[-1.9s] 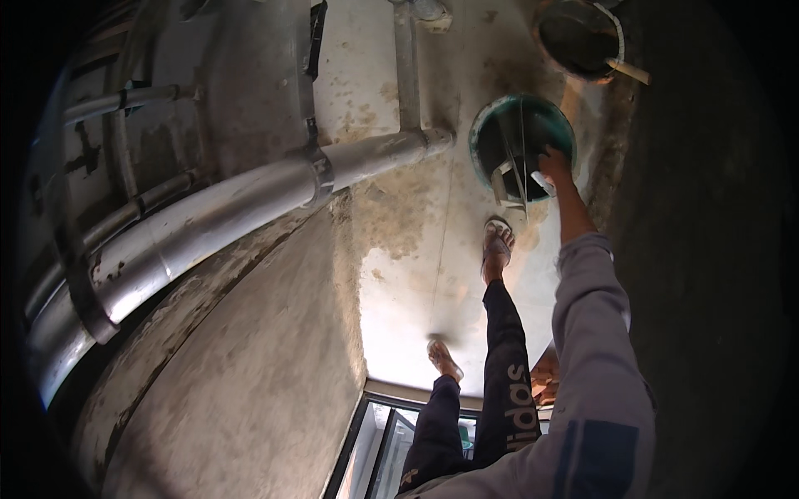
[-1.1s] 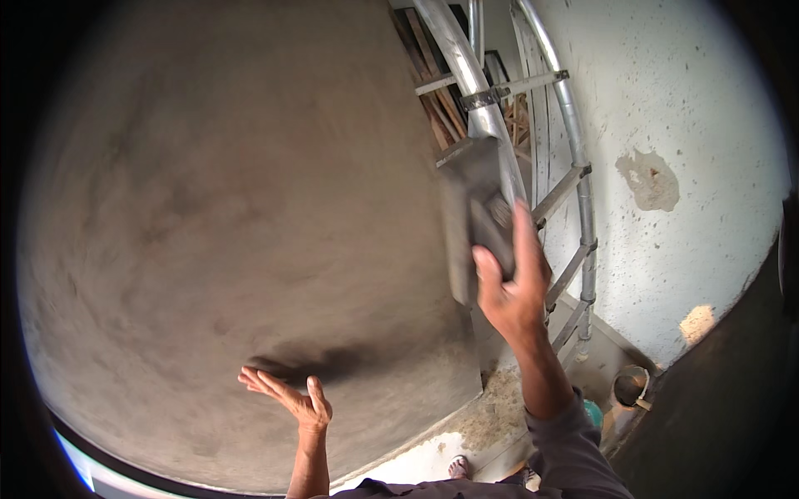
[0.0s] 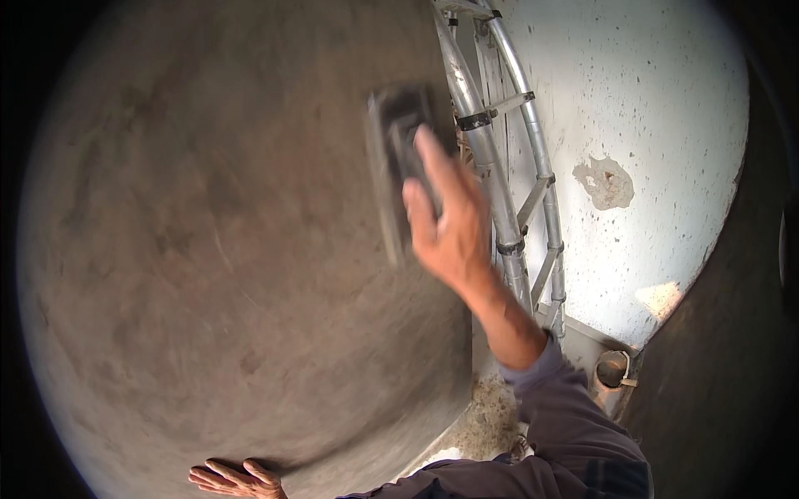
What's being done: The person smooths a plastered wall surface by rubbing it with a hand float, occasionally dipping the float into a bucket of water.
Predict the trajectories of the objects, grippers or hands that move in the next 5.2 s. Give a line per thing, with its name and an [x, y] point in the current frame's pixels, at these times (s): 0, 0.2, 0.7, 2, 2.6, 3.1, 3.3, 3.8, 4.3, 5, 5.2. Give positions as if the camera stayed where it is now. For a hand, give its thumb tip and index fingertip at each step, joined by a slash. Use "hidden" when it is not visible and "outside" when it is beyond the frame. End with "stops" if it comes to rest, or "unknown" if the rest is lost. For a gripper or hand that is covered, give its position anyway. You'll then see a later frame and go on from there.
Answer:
dark rectangular plastering hand float: [409, 168] [434, 163] [366, 204] [297, 158] [325, 97] outside [426, 170] [425, 166] [384, 60] [329, 102] [356, 212]
right hand: [417, 199]/[426, 146] [430, 174]/[441, 125] [378, 193]/[380, 132] [317, 140]/[305, 75] [346, 103]/[347, 46] outside [433, 180]/[437, 130] [427, 164]/[427, 114] [383, 73]/[374, 29] [349, 117]/[322, 73] [368, 204]/[344, 164]

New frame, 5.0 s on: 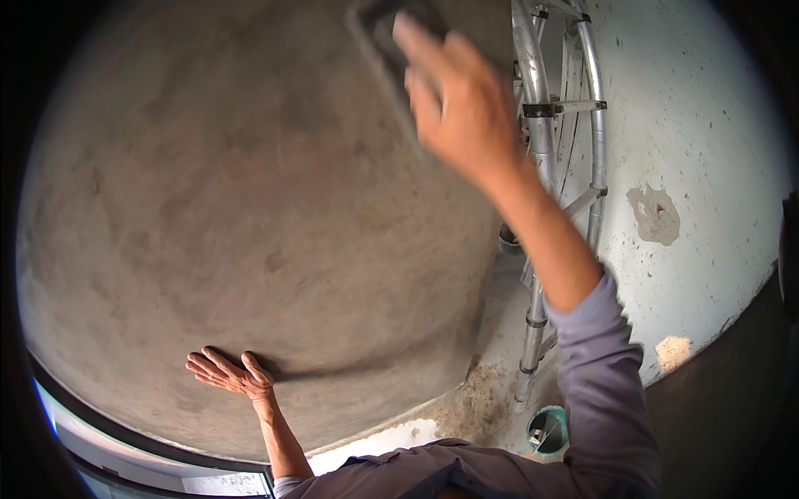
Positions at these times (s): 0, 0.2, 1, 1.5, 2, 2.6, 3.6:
dark rectangular plastering hand float: [408, 62] [411, 157] [464, 151] [431, 106] [358, 146] [338, 64] [404, 374]
right hand: [423, 79]/[406, 38] [423, 154]/[410, 115] [469, 158]/[475, 110] [429, 124]/[440, 74] [380, 165]/[359, 123] [342, 66]/[304, 22] [408, 383]/[395, 375]

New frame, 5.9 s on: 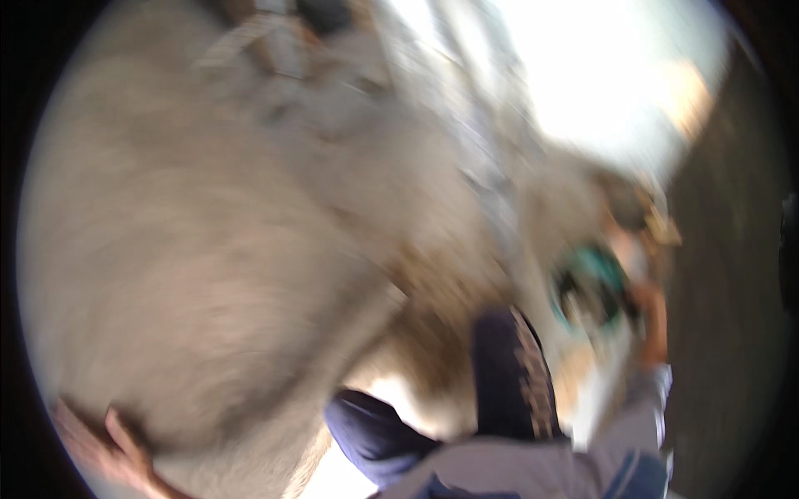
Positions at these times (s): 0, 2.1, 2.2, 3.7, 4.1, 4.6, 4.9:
dark rectangular plastering hand float: [630, 302] [122, 64] hidden hidden outside [134, 62] hidden

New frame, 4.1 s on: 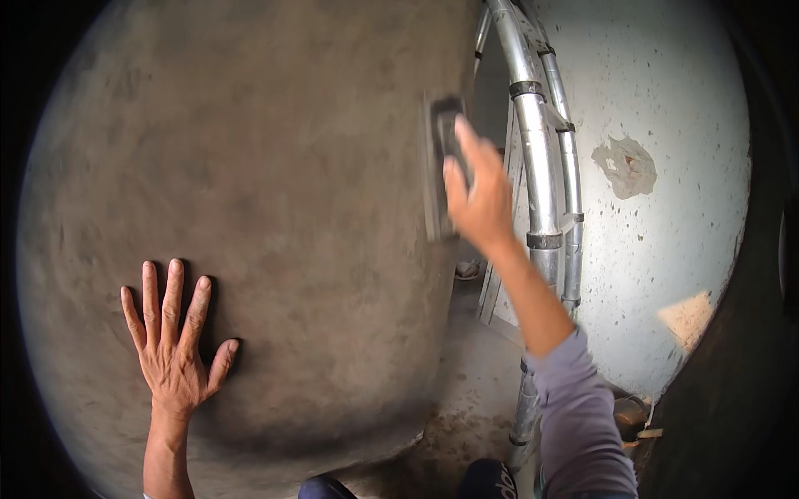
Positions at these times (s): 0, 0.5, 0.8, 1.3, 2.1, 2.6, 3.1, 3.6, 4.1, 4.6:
dark rectangular plastering hand float: [448, 166] [436, 202] [448, 54] [452, 102] [445, 90] [322, 172] [338, 121] [430, 97] [448, 57] [480, 105]
right hand: [453, 156]/[464, 115] [441, 195]/[447, 149] [448, 47]/[461, 19] [450, 96]/[462, 61] [447, 88]/[462, 57] [336, 165]/[327, 105] [341, 119]/[331, 66] [432, 91]/[433, 53] [459, 60]/[457, 27] [495, 98]/[483, 86]

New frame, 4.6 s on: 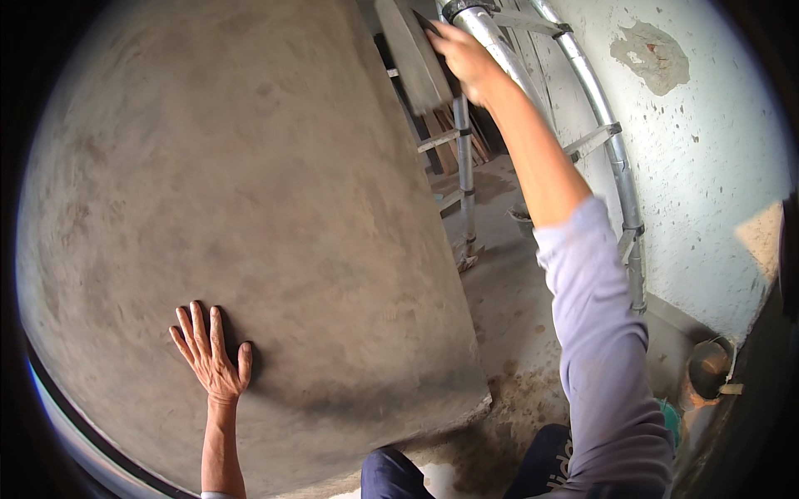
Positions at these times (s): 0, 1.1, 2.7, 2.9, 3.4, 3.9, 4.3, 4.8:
dark rectangular plastering hand float: [419, 52] [384, 40] [473, 326] [449, 400] [458, 334] [660, 396] [660, 453] [679, 444]
right hand: [426, 39]/[417, 31] [365, 22]/outside [486, 340]/[474, 324] [458, 407]/[445, 399] [469, 348]/[456, 336] [658, 401]/[674, 380] [676, 444]/[675, 444] [685, 434]/[692, 425]

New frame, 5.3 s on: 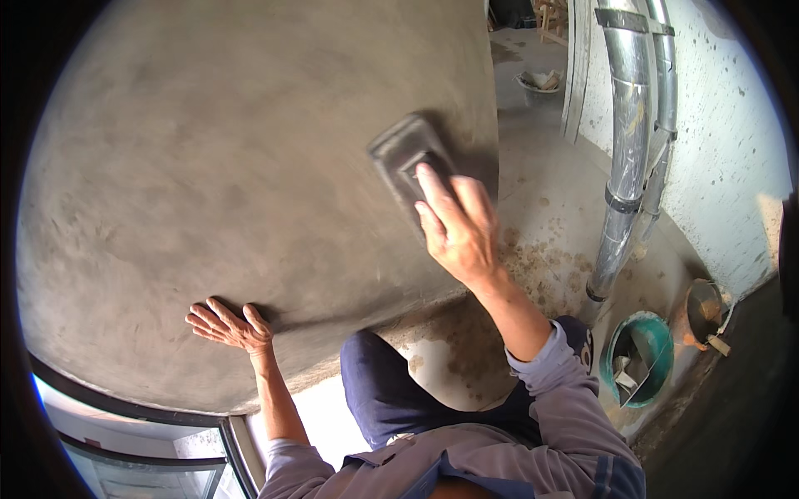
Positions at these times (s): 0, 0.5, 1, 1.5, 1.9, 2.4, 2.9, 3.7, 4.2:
dark rectangular plastering hand float: [422, 175] [420, 221] [383, 206] [378, 121] [424, 182] [391, 125] [213, 84] [328, 238] [417, 213]
left hand: [247, 307]/[204, 299] [250, 308]/[207, 301] [253, 308]/[211, 301] [254, 310]/[213, 302] [253, 309]/[211, 301] [256, 308]/[214, 300] [261, 306]/[225, 294] [262, 286]/[222, 268] [254, 287]/[212, 274]
right hand: [427, 207]/[427, 171] [419, 217]/[407, 190] [382, 212]/[360, 194] [388, 135]/[359, 105] [427, 187]/[413, 160] [389, 131]/[357, 103] [201, 83]/[173, 68] [339, 235]/[297, 226] [412, 215]/[396, 193]

